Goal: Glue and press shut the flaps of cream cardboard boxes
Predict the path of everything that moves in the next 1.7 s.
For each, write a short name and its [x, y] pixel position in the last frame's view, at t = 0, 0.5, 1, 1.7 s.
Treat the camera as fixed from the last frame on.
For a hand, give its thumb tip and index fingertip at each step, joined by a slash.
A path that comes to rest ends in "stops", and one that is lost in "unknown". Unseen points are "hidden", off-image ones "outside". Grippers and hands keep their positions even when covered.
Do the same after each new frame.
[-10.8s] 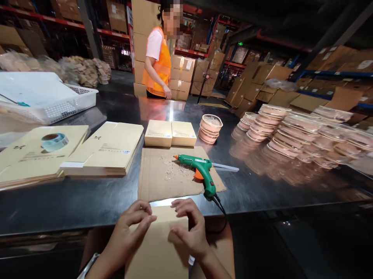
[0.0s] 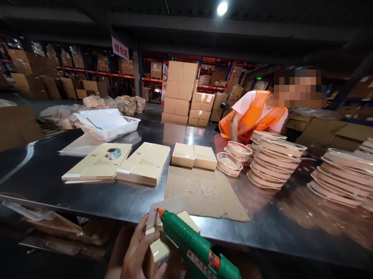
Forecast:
green hot glue gun: hidden hidden [233, 205] [240, 201]
cream cardboard box: [166, 242] [169, 243] [170, 226] [185, 221]
left hand: [156, 251]/[158, 236] [153, 248]/[156, 233] [152, 231]/[154, 214] [168, 219]/[185, 216]

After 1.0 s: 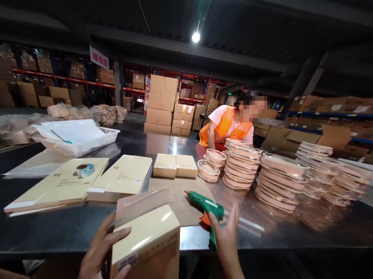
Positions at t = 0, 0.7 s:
cream cardboard box: [147, 242] [162, 233]
left hand: [126, 252]/[129, 232] [145, 235]/[161, 227]
right hand: [206, 212]/[222, 193] [177, 251]/[192, 195]

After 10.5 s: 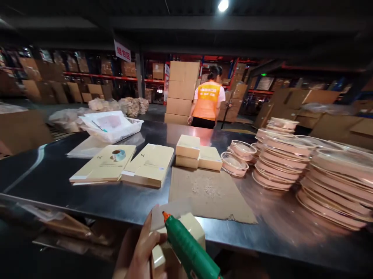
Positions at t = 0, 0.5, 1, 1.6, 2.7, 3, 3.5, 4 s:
green hot glue gun: hidden hidden [239, 212] [240, 196] stops
cream cardboard box: [172, 244] [171, 245] [172, 241] [190, 236] [187, 242] [187, 244] [186, 240] [187, 240]
left hand: [174, 262]/[168, 232] [166, 263]/[164, 235] [160, 254]/[158, 229] [181, 233]/[181, 213] [183, 230]/[187, 227] [184, 229]/[186, 228] [180, 228]/[183, 216] [176, 223]/[177, 220]

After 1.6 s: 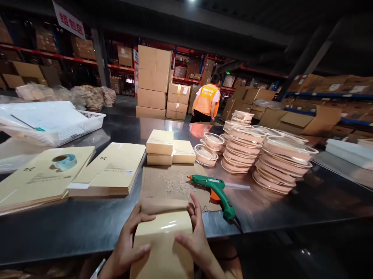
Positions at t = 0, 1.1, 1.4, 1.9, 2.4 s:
cream cardboard box: [162, 244] [157, 256] [158, 256] [156, 253] [158, 252]
left hand: [151, 245]/[152, 219] [152, 242]/[158, 236] [154, 239]/[157, 237] [149, 241]/[153, 224] [145, 235]/[146, 230]
right hand: [177, 235]/[190, 195] [166, 239]/[167, 229] [167, 238]/[182, 235] [170, 229]/[184, 225] [171, 226]/[179, 218]

